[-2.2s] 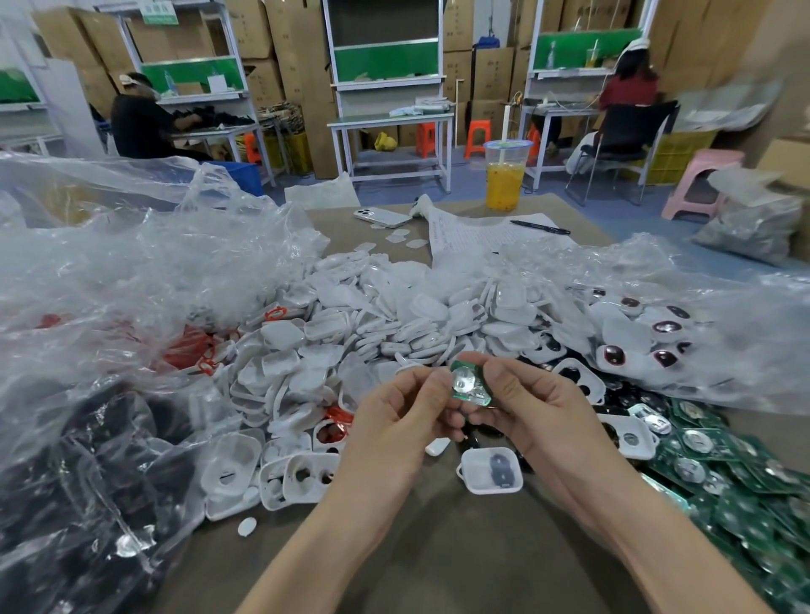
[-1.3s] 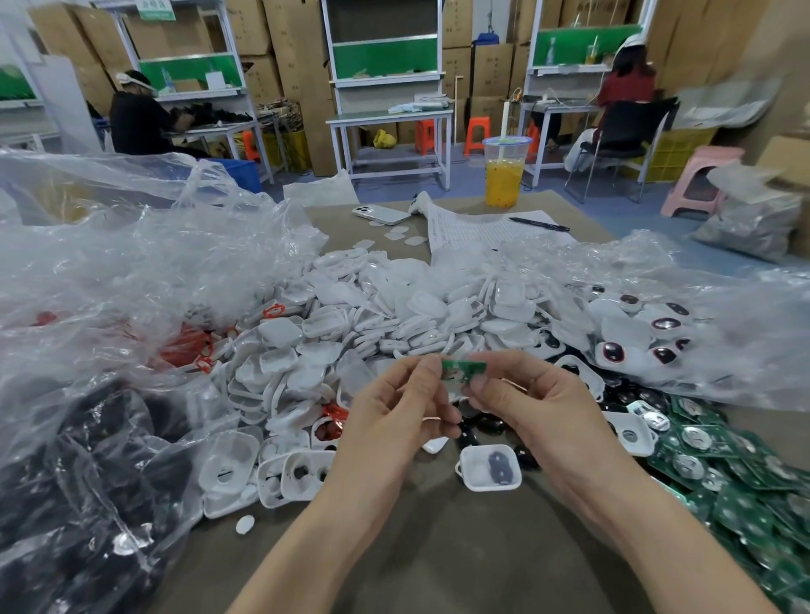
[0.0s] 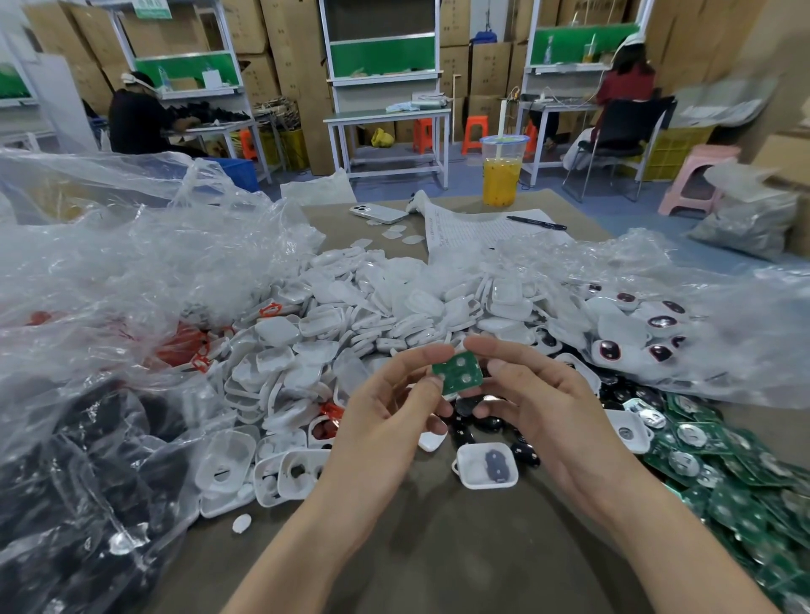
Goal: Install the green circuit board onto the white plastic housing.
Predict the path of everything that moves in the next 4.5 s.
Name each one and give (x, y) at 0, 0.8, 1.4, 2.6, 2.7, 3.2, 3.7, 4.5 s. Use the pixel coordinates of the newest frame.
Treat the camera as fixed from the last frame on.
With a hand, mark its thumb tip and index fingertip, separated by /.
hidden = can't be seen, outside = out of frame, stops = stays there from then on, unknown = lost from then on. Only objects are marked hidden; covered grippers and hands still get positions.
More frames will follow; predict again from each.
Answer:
green circuit board: (457, 372) (456, 373) (462, 378) (417, 359) (415, 361) (481, 446) (495, 464) (500, 468)
left hand: (435, 377)/(457, 354) (433, 375)/(455, 354) (439, 359)/(458, 402) (402, 357)/(425, 366) (399, 357)/(422, 364) (483, 467)/(491, 454) (494, 481)/(501, 468) (497, 484)/(506, 470)
right hand: (491, 366)/(464, 342) (484, 358)/(465, 337) (490, 353)/(461, 369) (522, 354)/(497, 346) (519, 364)/(499, 352) (505, 502)/(482, 412) (495, 492)/(471, 409) (498, 496)/(477, 431)

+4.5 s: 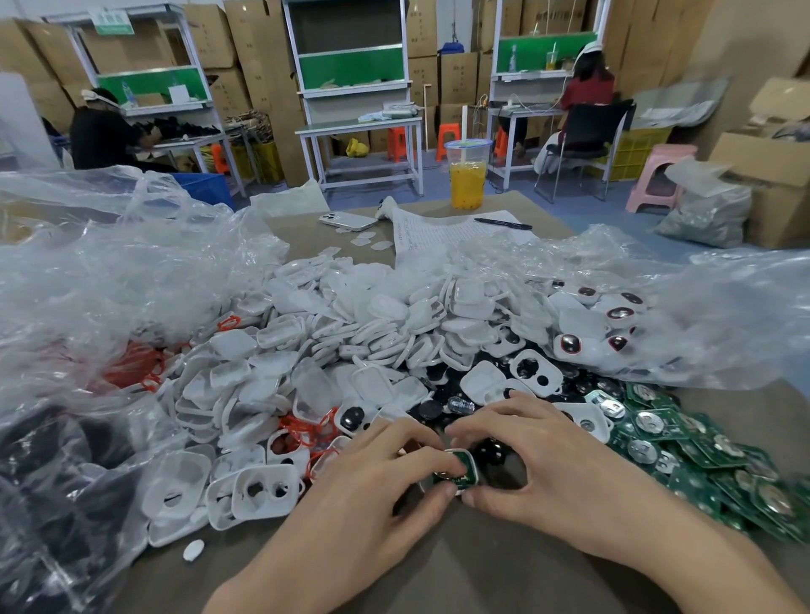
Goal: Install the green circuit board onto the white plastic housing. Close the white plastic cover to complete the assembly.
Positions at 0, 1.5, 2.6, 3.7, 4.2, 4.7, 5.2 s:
left hand: (458, 487)/(468, 471) (456, 482)/(466, 475) (456, 477)/(466, 474) (397, 417)/(411, 409) (388, 413)/(404, 408) (393, 416)/(408, 410) (411, 453)/(404, 444)
right hand: (460, 499)/(438, 433) (459, 504)/(469, 474) (457, 503)/(464, 483) (485, 399)/(474, 391) (443, 386)/(439, 375) (462, 391)/(462, 349) (477, 377)/(464, 340)

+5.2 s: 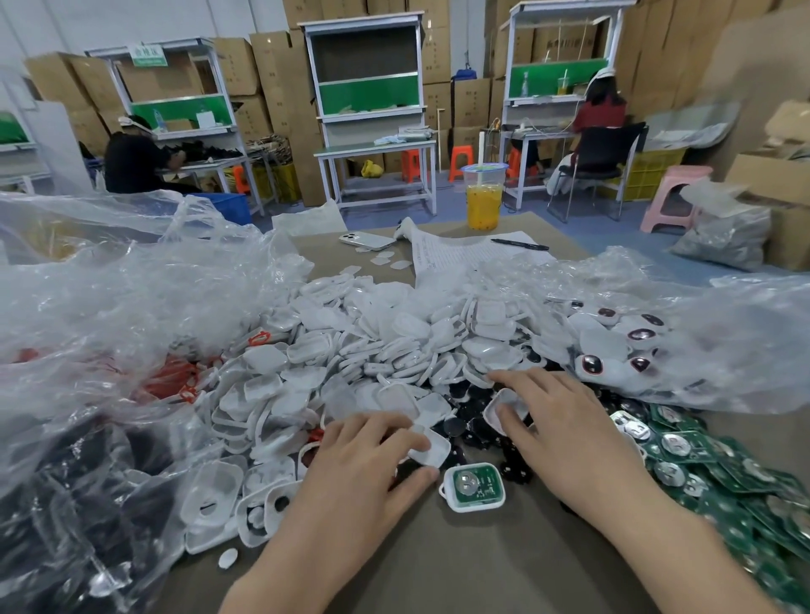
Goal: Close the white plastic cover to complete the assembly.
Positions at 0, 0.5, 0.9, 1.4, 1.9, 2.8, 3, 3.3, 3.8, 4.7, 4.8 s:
white plastic cover: (429, 447) (435, 421) (447, 434) (443, 452) (435, 400) (435, 402) (436, 407) (440, 412) (465, 453) (422, 427) (424, 430)
left hand: (437, 468)/(428, 459) (417, 415)/(430, 409) (435, 425)/(438, 419) (425, 431)/(434, 433) (445, 445)/(427, 383) (439, 439)/(430, 376) (440, 442)/(431, 376) (443, 441)/(434, 383) (477, 482)/(474, 454) (431, 450)/(426, 423) (433, 451)/(429, 424)
right hand: (500, 395)/(487, 358) (443, 414)/(437, 393) (451, 427)/(448, 419) (447, 441)/(453, 438) (450, 410)/(460, 407) (465, 395)/(449, 380) (465, 393)/(442, 381) (465, 401)/(447, 400) (515, 459)/(482, 420) (478, 510)/(454, 478) (478, 511)/(457, 483)

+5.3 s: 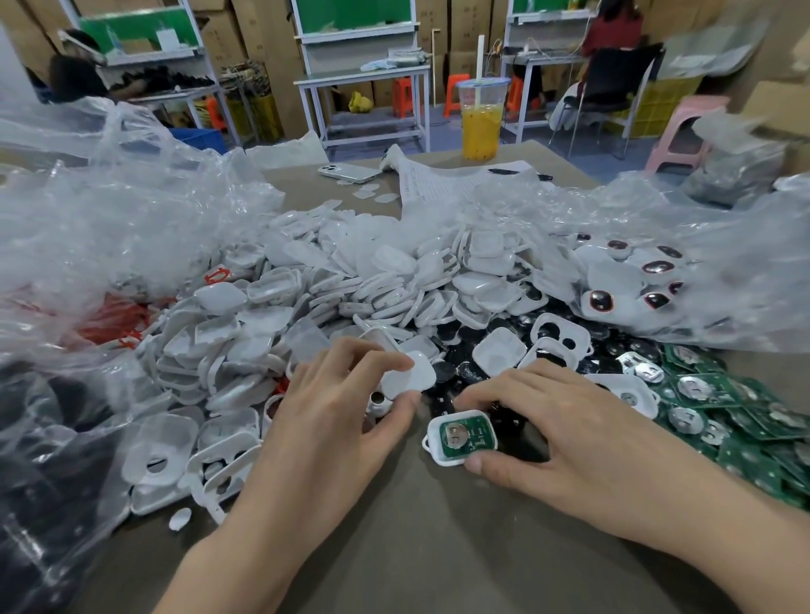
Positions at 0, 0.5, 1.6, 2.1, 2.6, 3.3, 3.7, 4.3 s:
white plastic cover: (406, 373) (407, 375) (457, 425) (461, 430) stops
left hand: (413, 397)/(410, 368) (413, 395)/(408, 366) (468, 451)/(470, 423) (465, 453)/(469, 433) (470, 452)/(472, 440) stops
right hand: (469, 466)/(451, 410) (458, 450)/(445, 429) (471, 467)/(446, 357) (466, 463)/(440, 380) (463, 463)/(440, 404) (461, 457)/(442, 404) (457, 453)/(439, 403) (460, 449)/(444, 416)

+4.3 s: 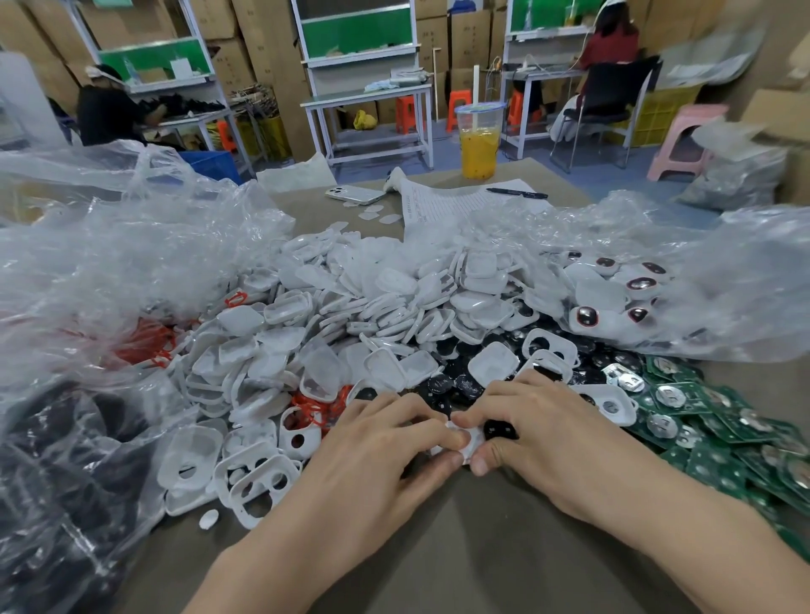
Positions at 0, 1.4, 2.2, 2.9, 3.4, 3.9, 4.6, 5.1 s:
white plastic housing with loop: (463, 444) (449, 414) (436, 411) (413, 423) (420, 412) (426, 413) (424, 401) (424, 396)
white plastic cover: (463, 439) (449, 410) (436, 409) (413, 420) (420, 410) (426, 411) (424, 399) (424, 394)
left hand: (464, 452)/(469, 447) (442, 407)/(450, 377) (433, 385)/(446, 384) (428, 395)/(437, 400) (434, 397)/(450, 395) (429, 391)/(451, 392) (412, 384)/(441, 386) (422, 389)/(445, 383)
right hand: (458, 454)/(443, 425) (470, 399)/(452, 398) (457, 407)/(441, 392) (434, 419)/(421, 404) (440, 416)/(429, 390) (442, 425)/(434, 396) (450, 403)/(442, 391) (455, 392)/(443, 380)

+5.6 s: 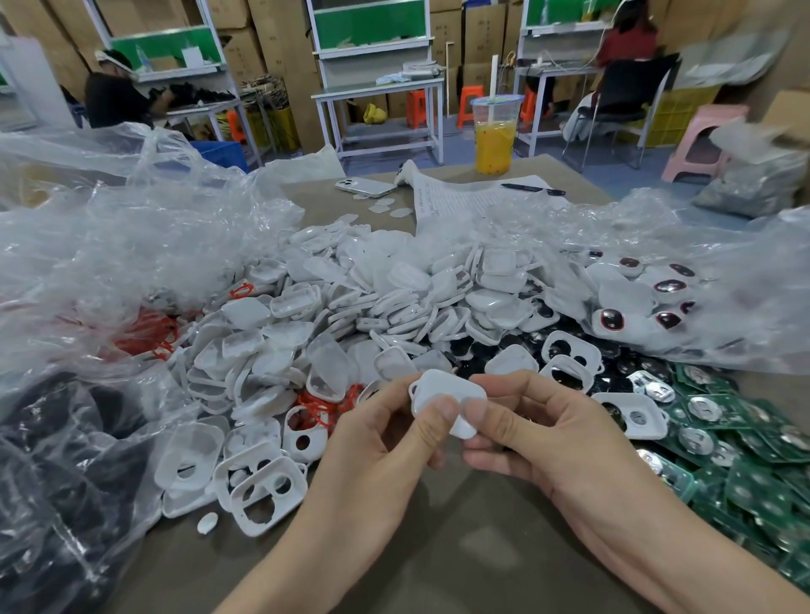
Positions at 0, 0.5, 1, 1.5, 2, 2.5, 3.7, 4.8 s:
white plastic housing with loop: (448, 404) (453, 401) (456, 398) (457, 393) (467, 394) (455, 404) (461, 394) (450, 387)
white plastic cover: (448, 401) (453, 397) (456, 395) (457, 389) (467, 392) (455, 404) (461, 392) (450, 381)
left hand: (453, 396)/(470, 392) (470, 415)/(481, 399) (470, 417)/(454, 368) (474, 414)/(468, 367) (468, 401)/(465, 377) (439, 406)/(452, 392) (458, 393)/(463, 379) (445, 382)/(454, 381)
right hand: (474, 418)/(458, 390) (477, 415)/(462, 395) (476, 414)/(470, 402) (477, 410)/(477, 403) (485, 394)/(473, 382) (462, 409)/(472, 412) (463, 390)/(473, 400) (452, 394)/(464, 385)

